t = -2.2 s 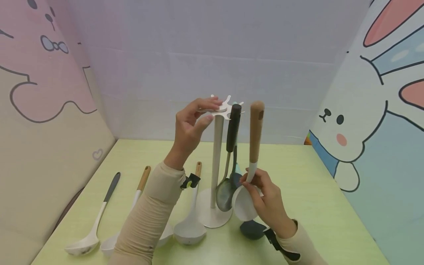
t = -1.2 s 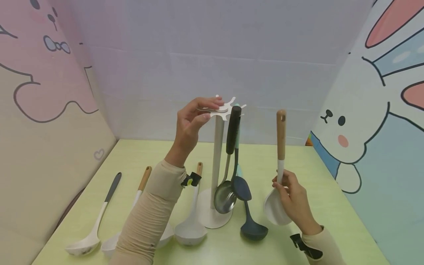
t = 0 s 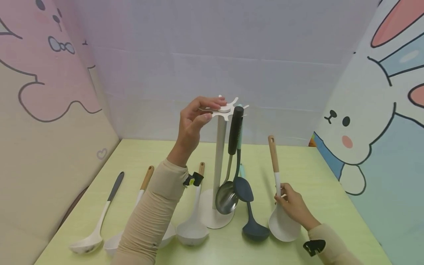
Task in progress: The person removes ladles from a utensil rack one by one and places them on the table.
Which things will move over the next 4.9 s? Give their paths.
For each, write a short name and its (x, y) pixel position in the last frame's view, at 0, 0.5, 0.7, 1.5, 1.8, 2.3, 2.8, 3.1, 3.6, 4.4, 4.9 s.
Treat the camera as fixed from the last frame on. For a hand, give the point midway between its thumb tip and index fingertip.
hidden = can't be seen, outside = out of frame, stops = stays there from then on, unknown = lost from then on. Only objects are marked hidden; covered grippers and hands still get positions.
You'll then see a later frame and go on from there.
white ladle with wooden handle: (278, 188) (276, 190) (273, 191) (269, 195) stops
right hand: (275, 193) (273, 194) (271, 194) (267, 197) (267, 198) (267, 182) (256, 141) (241, 139) (233, 135) (235, 131) (237, 131)

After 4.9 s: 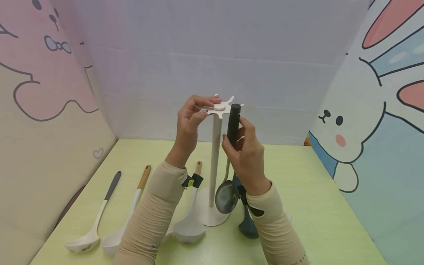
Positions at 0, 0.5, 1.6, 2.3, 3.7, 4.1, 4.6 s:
steel ladle with black handle: (229, 160) (230, 162) (230, 170) (234, 190) (292, 203) (309, 200) hidden
right hand: (231, 129) (233, 130) (235, 145) (236, 163) (294, 171) (310, 165) unknown

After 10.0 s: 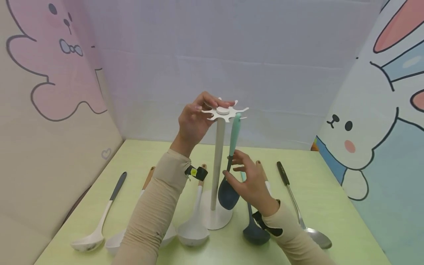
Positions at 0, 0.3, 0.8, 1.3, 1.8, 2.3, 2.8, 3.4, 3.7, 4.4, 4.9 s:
dark spoon with mint handle: (231, 160) (229, 162) (229, 164) (228, 164) (229, 164) (233, 163) (237, 164) (255, 162) (273, 161) (317, 169) (340, 178)
left hand: (208, 109) (207, 109) (209, 107) (208, 101) (224, 115) stops
right hand: (227, 162) (222, 167) (221, 171) (221, 170) (223, 171) (226, 171) (231, 172) (250, 170) (268, 168) (312, 175) (336, 184)

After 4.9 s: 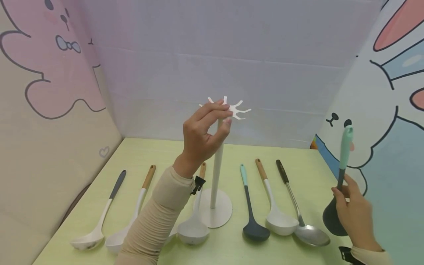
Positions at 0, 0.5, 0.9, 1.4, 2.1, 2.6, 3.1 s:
dark spoon with mint handle: (341, 177) (345, 187) (341, 191) (330, 192) (320, 192) (317, 197) hidden
left hand: (228, 116) (227, 116) (216, 118) (199, 134) (184, 156) (183, 160) (182, 162)
right hand: (337, 182) (344, 191) (340, 196) (330, 199) (322, 200) (319, 203) unknown

